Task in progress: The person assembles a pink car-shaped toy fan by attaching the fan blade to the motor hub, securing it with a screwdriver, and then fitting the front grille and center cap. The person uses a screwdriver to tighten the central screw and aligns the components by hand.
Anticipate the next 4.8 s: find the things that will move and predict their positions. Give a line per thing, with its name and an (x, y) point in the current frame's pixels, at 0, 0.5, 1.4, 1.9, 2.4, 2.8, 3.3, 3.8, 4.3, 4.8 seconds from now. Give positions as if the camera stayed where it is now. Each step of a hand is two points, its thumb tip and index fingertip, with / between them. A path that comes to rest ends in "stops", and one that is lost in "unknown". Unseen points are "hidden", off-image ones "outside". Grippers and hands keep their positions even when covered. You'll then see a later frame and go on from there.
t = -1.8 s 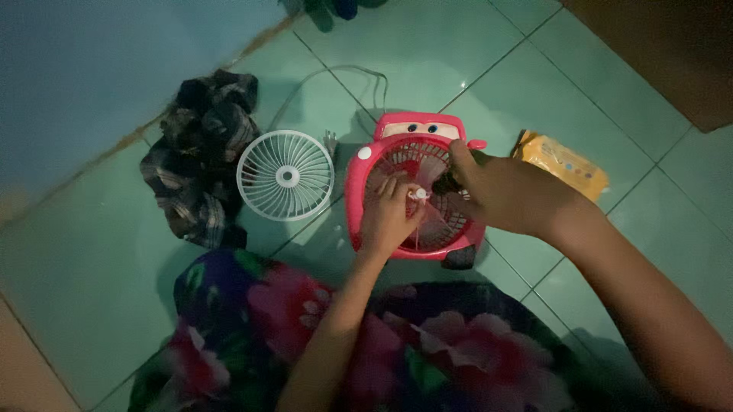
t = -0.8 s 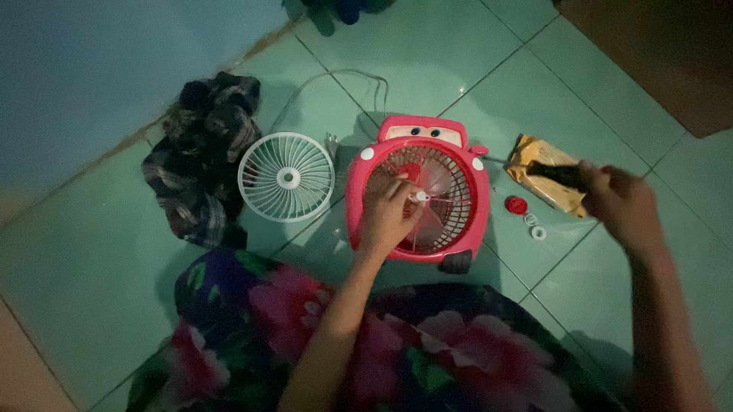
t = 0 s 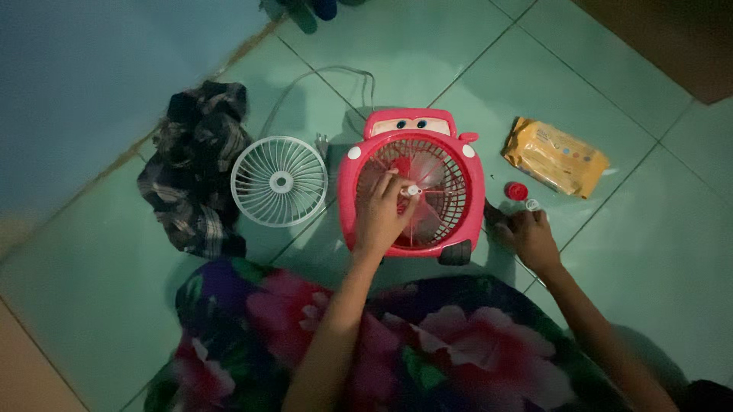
tiny dark screw: (491, 176) hidden hidden hidden (428, 189) hidden hidden hidden hidden (430, 193)
left hand: (417, 197)/(407, 184) (419, 197)/(407, 185) (417, 198)/(407, 184) (419, 199)/(411, 186) (424, 208)/(409, 184) (422, 210)/(409, 179) (423, 214)/(407, 179) (424, 218)/(407, 182) (423, 213)/(406, 169) (420, 204)/(416, 185)
right hand: (499, 228)/(514, 212) (504, 188)/(503, 183) (507, 179)/(511, 171) (529, 154)/(536, 153) (437, 197)/(434, 174) (431, 204)/(416, 184) (429, 204)/(420, 185) (419, 198)/(418, 189) (422, 203)/(418, 189) (443, 199)/(443, 180)

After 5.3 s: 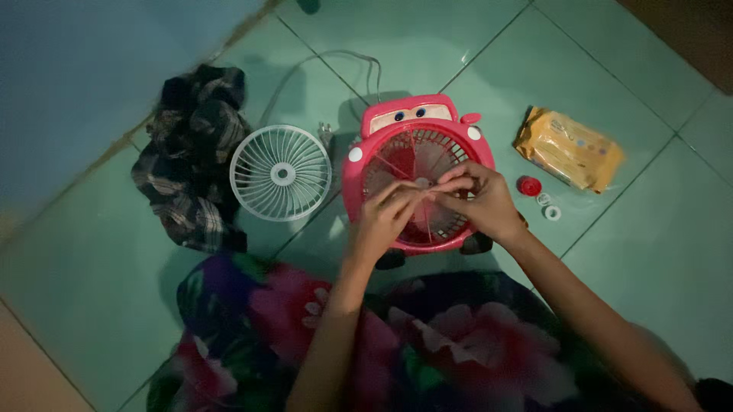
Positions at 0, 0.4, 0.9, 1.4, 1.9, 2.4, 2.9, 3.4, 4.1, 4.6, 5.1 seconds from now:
black and yellow screwdriver: hidden hidden hidden hidden (508, 213) (521, 195) (515, 136) (454, 148) (436, 159) (437, 158) (426, 158)
left hand: (416, 201)/(422, 191) (405, 192)/(404, 183) (405, 190)/(402, 183) (403, 190)/(402, 183) (409, 203)/(407, 189) (405, 194)/(401, 185) (406, 194)/(400, 181) (412, 198)/(402, 183) (413, 198)/(403, 183) (414, 197)/(402, 182) (421, 189)/(393, 177)
right hand: (438, 196)/(443, 183) (461, 187)/(464, 172) (465, 181)/(472, 174) (469, 183)/(476, 173) (521, 211)/(530, 203) (524, 205)/(535, 199) (505, 143)/(514, 138) (438, 163)/(455, 136) (420, 181)/(434, 134) (418, 176)/(439, 141) (396, 176)/(397, 124)

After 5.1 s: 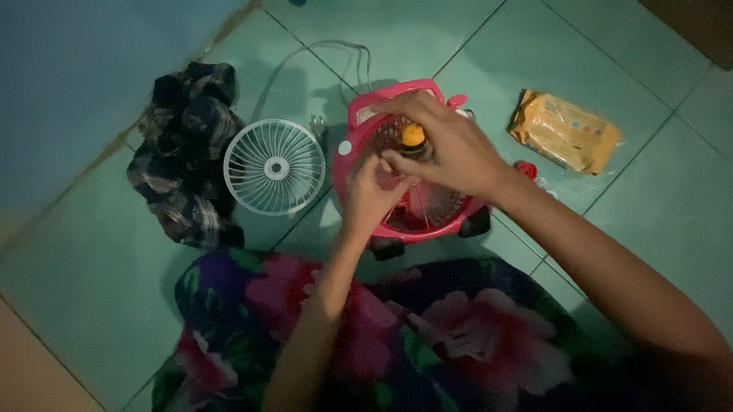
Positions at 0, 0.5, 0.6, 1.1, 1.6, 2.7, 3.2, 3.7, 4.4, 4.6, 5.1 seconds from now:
black and yellow screwdriver: (412, 141) (410, 131) (410, 133) (414, 141) (417, 140) (408, 137) (413, 134) (417, 146) (403, 152) (404, 138) (409, 138)
left hand: (414, 177)/(386, 166) (407, 168)/(384, 152) (411, 167)/(388, 144) (415, 167)/(390, 154) (420, 166)/(394, 139) (412, 160)/(391, 125) (391, 190)/(382, 163) (407, 199)/(388, 182) (402, 170)/(388, 154) (408, 176)/(385, 153) (410, 163)/(390, 158)
right hand: (385, 161)/(385, 110) (411, 135)/(407, 121) (413, 139)/(414, 122) (399, 157)/(409, 126) (401, 162)/(397, 123) (405, 163)/(404, 129) (402, 159)/(407, 118) (393, 160)/(425, 134) (382, 153)/(399, 131) (392, 146)/(389, 121) (417, 157)/(433, 125)

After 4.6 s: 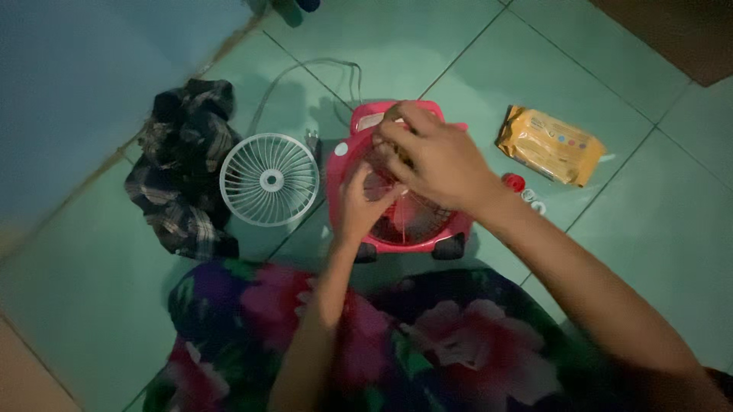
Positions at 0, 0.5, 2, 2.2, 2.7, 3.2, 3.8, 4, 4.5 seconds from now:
pink car-shaped fan body: (401, 180) (397, 181) (408, 197) (406, 195) (404, 194) (407, 191) (407, 179) stops
black and yellow screwdriver: (397, 151) (403, 151) (406, 151) (401, 160) (405, 161) stops
left hand: (403, 188)/(381, 165) (405, 175)/(385, 170) (393, 183)/(391, 165) (393, 187)/(380, 160) (372, 193)/(366, 150) (375, 188)/(368, 173) (362, 207)/(352, 163) (359, 176)/(346, 143) (358, 192)/(337, 162)
right hand: (385, 159)/(383, 135) (410, 169)/(426, 139) (397, 172)/(402, 142) (389, 183)/(410, 149) (390, 179)/(400, 141) (389, 178)/(399, 143) (389, 176)/(404, 148) (387, 174)/(399, 143) (392, 173)/(402, 139)

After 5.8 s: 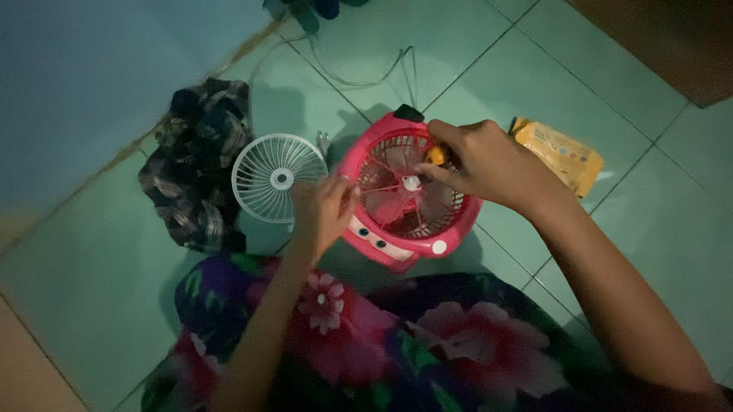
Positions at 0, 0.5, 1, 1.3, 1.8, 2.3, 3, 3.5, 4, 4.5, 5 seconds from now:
pink car-shaped fan body: (409, 191) (408, 192) (402, 191) (411, 188) (415, 184) (422, 179) (418, 174) stops
black and yellow screwdriver: (435, 157) (443, 155) (446, 156) (445, 153) (441, 152) (429, 129) (427, 137) (422, 144) (422, 141) (422, 142) (423, 148)
round white fan grille: (281, 179) (281, 179) (281, 179) (281, 179) (281, 179) (272, 183) (265, 195) stops
left hand: (358, 191)/(349, 181) (360, 192)/(339, 186) (365, 153)/(356, 126) (350, 179)/(337, 145) (360, 216)/(337, 184) (368, 161)/(347, 126) (367, 207)/(342, 186) (378, 191)/(357, 151) (370, 196)/(356, 153) stops
right hand: (416, 171)/(430, 140) (426, 167)/(452, 144) (427, 164)/(449, 137) (432, 163)/(459, 142) (427, 161)/(453, 142) (417, 138)/(436, 115) (412, 144)/(432, 119) (407, 157)/(418, 114) (398, 146)/(430, 129) (409, 137)/(443, 125) (437, 160)/(433, 127)

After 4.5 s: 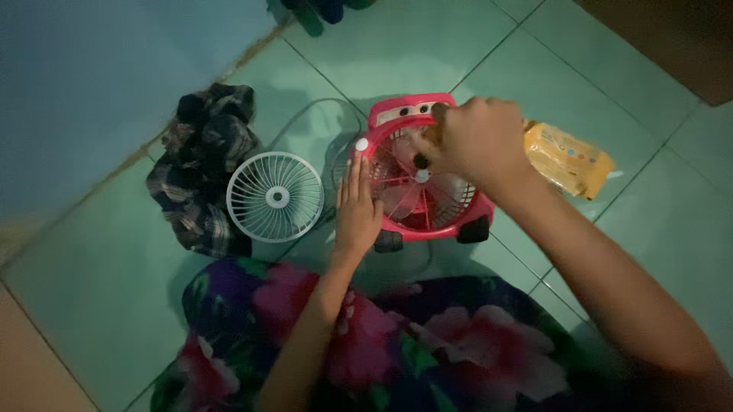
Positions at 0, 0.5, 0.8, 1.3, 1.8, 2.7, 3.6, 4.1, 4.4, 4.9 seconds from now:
black and yellow screwdriver: (428, 143) (429, 149) (425, 152) (428, 156) (443, 157) (510, 210) (489, 205) (495, 220) stops
small white spring: (539, 205) (539, 205) (539, 205) (539, 205) (539, 205) (539, 205) (539, 205) (539, 205) (533, 193) (522, 175)
left hand: (376, 198)/(361, 158) (377, 199)/(363, 158) (377, 199)/(362, 156) (374, 200)/(360, 157) (373, 200)/(361, 155) (370, 202)/(357, 160) (366, 201)/(355, 161) (367, 203)/(354, 160) (370, 204)/(354, 161) (361, 202)/(350, 168)
right hand: (415, 138)/(449, 126) (443, 160)/(439, 128) (432, 168)/(426, 149) (418, 167)/(446, 164) (442, 146)/(463, 152) (512, 225)/(521, 216) (483, 218)/(490, 201) (578, 221)/(575, 242) (560, 217)/(559, 218) (523, 202)/(540, 179)

